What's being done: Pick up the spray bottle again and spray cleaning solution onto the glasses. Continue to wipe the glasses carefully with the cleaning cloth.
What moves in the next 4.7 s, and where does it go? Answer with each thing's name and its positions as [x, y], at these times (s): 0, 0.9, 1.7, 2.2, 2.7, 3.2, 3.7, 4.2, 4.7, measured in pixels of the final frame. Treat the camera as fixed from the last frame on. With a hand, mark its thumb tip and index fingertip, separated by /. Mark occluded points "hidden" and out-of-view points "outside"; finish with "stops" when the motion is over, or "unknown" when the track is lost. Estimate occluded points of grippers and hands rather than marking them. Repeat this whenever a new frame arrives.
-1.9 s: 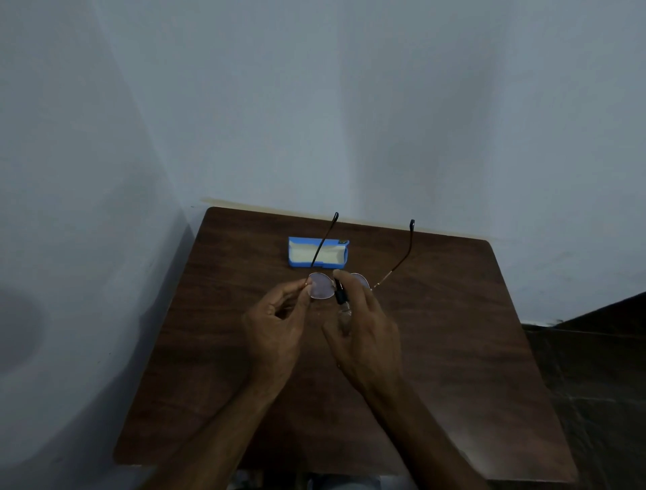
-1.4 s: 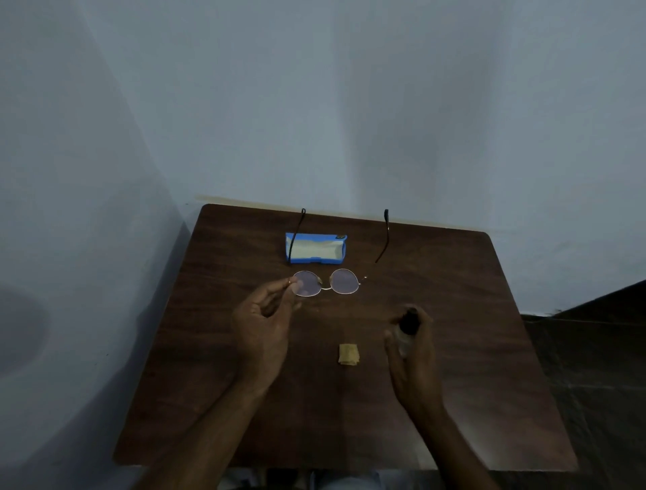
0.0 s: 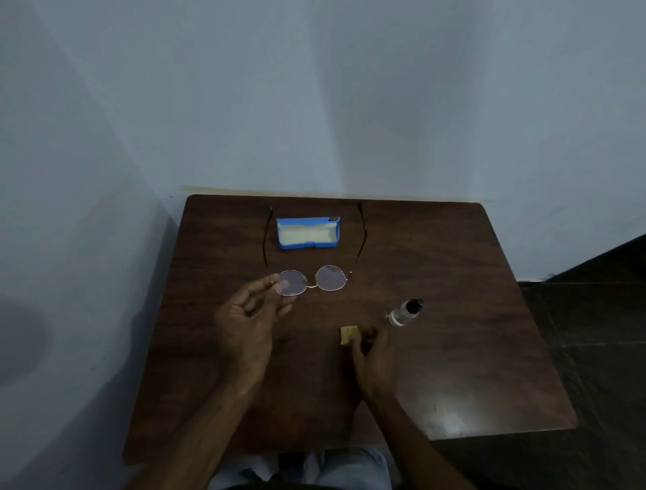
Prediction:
wire-rimmed eyeglasses: [312, 284] [314, 283] [312, 286] [316, 266] [333, 259] [349, 254] [364, 248] [373, 245] [387, 248]
small yellow cleaning cloth: [349, 335] [325, 269] [329, 267] [328, 268] [346, 249] [358, 245] [372, 253] [388, 234] [394, 235]
left hand: [280, 286]/[278, 275] [284, 290]/[274, 274] [294, 287]/[287, 276] [296, 270]/[287, 263] [311, 265]/[304, 257] [326, 259]/[320, 252] [348, 256]/[337, 254] [351, 253]/[343, 247] [369, 259]/[359, 247]
right hand: [352, 337]/[365, 333] [333, 280]/[332, 272] [335, 278]/[333, 251] [328, 273]/[329, 258] [346, 249]/[346, 231] [359, 248]/[354, 209] [362, 253]/[367, 219] [387, 243]/[388, 213] [394, 241]/[390, 202]

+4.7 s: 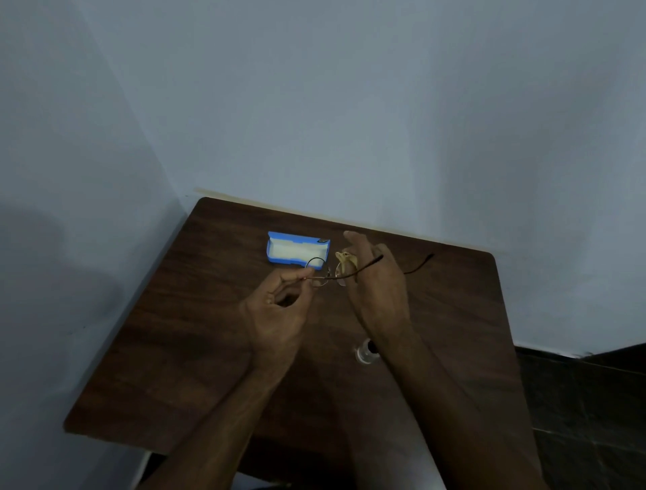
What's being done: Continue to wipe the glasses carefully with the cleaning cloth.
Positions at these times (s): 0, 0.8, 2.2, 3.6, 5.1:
wire-rimmed eyeglasses: [331, 275] [327, 275] [307, 279] [256, 261] [247, 260]
small yellow cleaning cloth: [346, 264] [336, 282] [291, 282] [230, 251] [247, 268]
left hand: [310, 282]/[303, 268] [305, 279]/[296, 271] [281, 289]/[278, 277] [231, 275]/[225, 263] [221, 268]/[213, 263]
right hand: [347, 270]/[350, 230] [325, 283]/[332, 256] [289, 284]/[284, 276] [231, 263]/[215, 249] [257, 278]/[261, 277]

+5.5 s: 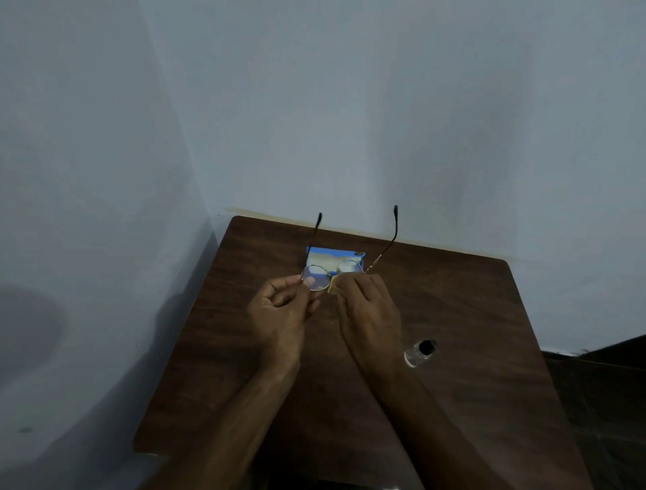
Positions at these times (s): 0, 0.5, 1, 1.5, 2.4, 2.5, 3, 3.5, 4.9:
wire-rimmed eyeglasses: [334, 275] [332, 277] [328, 275] [323, 276] [320, 271] [318, 270] [319, 269] [316, 269] [320, 259]
small yellow cleaning cloth: [334, 284] [349, 278] [362, 270] [349, 272] [336, 274] [349, 265] [350, 267] [333, 274] [325, 266]
left hand: [312, 284]/[303, 278] [311, 284]/[301, 278] [300, 275]/[301, 269] [296, 277]/[300, 272] [298, 275]/[302, 270] [295, 272]/[300, 267] [297, 278]/[304, 274] [292, 280]/[295, 276] [294, 274]/[297, 271]
right hand: [341, 294]/[342, 289] [356, 289]/[352, 274] [353, 278]/[346, 269] [341, 280]/[339, 271] [330, 276]/[326, 272] [343, 272]/[341, 260] [352, 262]/[353, 262] [338, 269]/[335, 271] [326, 274]/[332, 266]

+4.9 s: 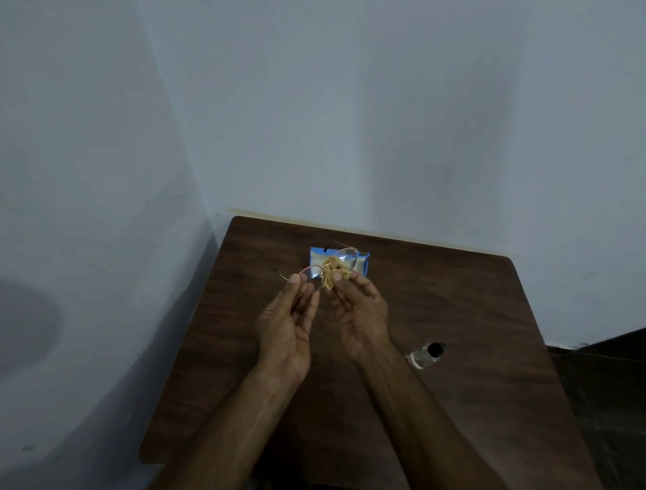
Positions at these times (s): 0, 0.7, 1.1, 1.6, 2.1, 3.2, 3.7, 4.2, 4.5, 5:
wire-rimmed eyeglasses: [329, 266] [324, 272] [327, 273] [331, 273] [326, 278] [344, 276] [347, 288] [344, 302] [351, 310] [344, 315]
small yellow cleaning cloth: [334, 272] [322, 267] [324, 273] [313, 279] [317, 302] [327, 293] [325, 291] [322, 296] [330, 299] [328, 296]
left hand: [303, 282]/[306, 278] [307, 281]/[310, 277] [309, 279]/[313, 274] [313, 283]/[319, 280] [308, 292]/[311, 287] [316, 298]/[326, 294] [307, 295]/[313, 294] [307, 286]/[310, 283] [313, 287]/[316, 283] [308, 279]/[309, 272]
right hand: [336, 280]/[340, 271] [323, 278]/[326, 262] [326, 279]/[321, 266] [319, 293]/[317, 279] [315, 309]/[315, 290] [345, 290]/[324, 283] [343, 292]/[321, 286] [338, 300]/[320, 290] [343, 298]/[329, 295] [335, 290]/[327, 287]

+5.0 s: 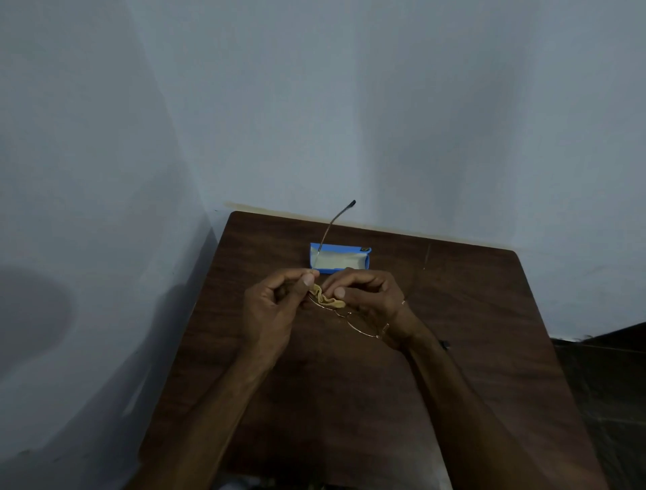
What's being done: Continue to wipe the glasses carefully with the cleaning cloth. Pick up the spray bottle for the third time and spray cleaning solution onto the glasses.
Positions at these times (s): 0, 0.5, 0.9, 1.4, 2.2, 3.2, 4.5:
wire-rimmed eyeglasses: [344, 316] [340, 316] [335, 311] [334, 307] [343, 302] [323, 289] [335, 264]
small yellow cleaning cloth: [327, 297] [328, 299] [330, 296] [333, 294] [344, 301] [361, 337] [362, 368]
left hand: [307, 279]/[308, 271] [309, 278]/[311, 270] [308, 269]/[309, 258] [315, 286]/[316, 267] [325, 283]/[325, 262] [303, 279]/[295, 257] [313, 280]/[301, 248]
right hand: [334, 291]/[327, 287] [334, 295]/[333, 292] [334, 302]/[338, 294] [336, 303]/[341, 286] [350, 298]/[345, 290] [366, 333]/[363, 335] [382, 266]/[377, 265]

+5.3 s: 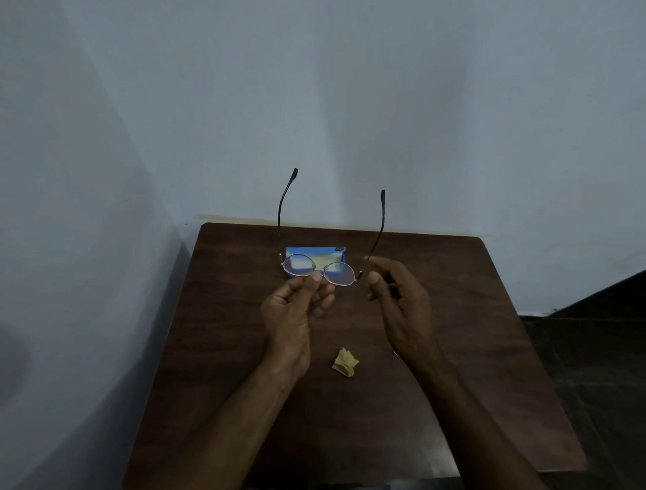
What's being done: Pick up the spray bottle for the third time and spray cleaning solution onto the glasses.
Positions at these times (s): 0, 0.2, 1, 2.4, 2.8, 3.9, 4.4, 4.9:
wire-rimmed eyeglasses: [319, 272] [315, 276] [284, 274] [282, 283] [282, 284] hidden hidden [286, 295]
clear spray bottle with black nozzle: [396, 339] [396, 339] [385, 341] [347, 357] [337, 352] [249, 356] [215, 330] [279, 344]
left hand: [318, 277]/[321, 277] [315, 283]/[318, 281] [285, 283]/[285, 279] [282, 292]/[283, 290] [283, 294]/[282, 290] unknown
right hand: [374, 273]/[368, 260] [411, 303]/[425, 281] [370, 315]/[378, 287] [329, 304]/[325, 279] [328, 307]/[330, 285] [276, 302]/[265, 299] [282, 282]/[272, 272] [343, 302]/[345, 275]

